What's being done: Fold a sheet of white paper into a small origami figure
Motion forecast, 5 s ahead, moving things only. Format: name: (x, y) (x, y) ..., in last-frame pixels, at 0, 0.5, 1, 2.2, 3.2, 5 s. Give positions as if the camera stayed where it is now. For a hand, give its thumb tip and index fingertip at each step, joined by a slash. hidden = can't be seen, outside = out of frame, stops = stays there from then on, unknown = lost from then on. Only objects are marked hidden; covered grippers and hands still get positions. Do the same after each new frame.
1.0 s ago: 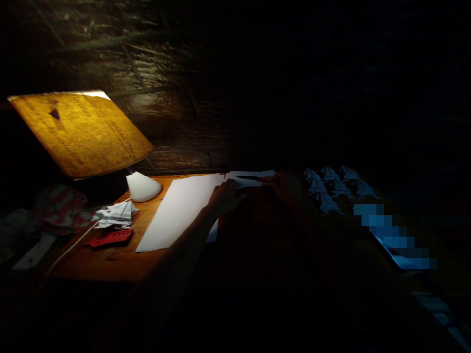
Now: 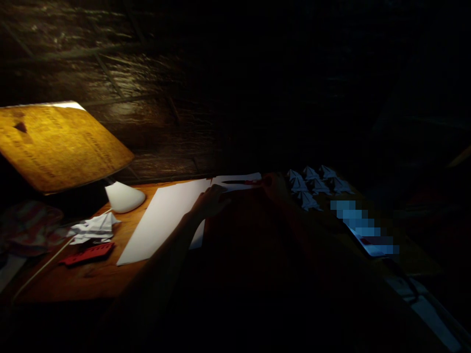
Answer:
left hand: (228, 200)/(227, 190) (207, 191)/(206, 184) (208, 195)/(192, 186) (207, 198)/(198, 190) (206, 198)/(199, 190) (196, 196)/(190, 185)

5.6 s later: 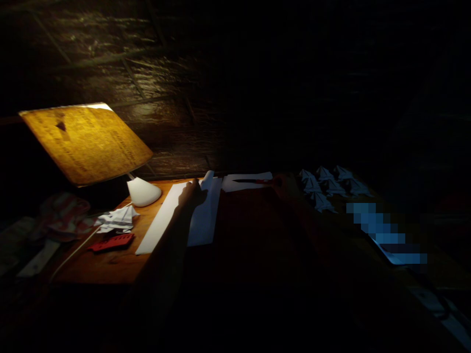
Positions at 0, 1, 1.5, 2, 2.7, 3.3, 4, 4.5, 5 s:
white paper sheet: (188, 210) (220, 215) (250, 207) (256, 205) (253, 208) stops
left hand: (207, 191)/(199, 182) (246, 194)/(248, 187) (225, 178)/(220, 172) (224, 173)/(229, 178) (231, 182)/(231, 184) (230, 179)/(232, 178) (231, 179)/(233, 183) stops
right hand: (274, 183)/(273, 182) (247, 187)/(247, 190) unknown

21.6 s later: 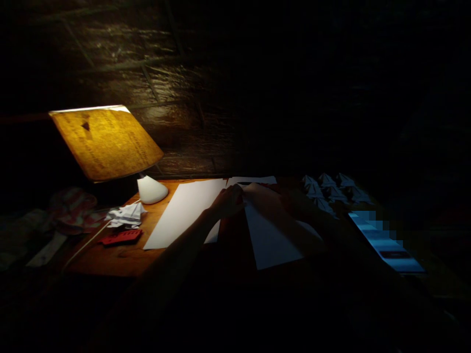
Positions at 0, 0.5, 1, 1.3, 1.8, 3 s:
white paper sheet: (277, 227) (273, 231) (270, 235) stops
left hand: (245, 204)/(244, 196) (247, 216)/(247, 200) (249, 217)/(245, 200) (248, 219)/(244, 201) (248, 221)/(244, 201) (241, 211)/(243, 203)

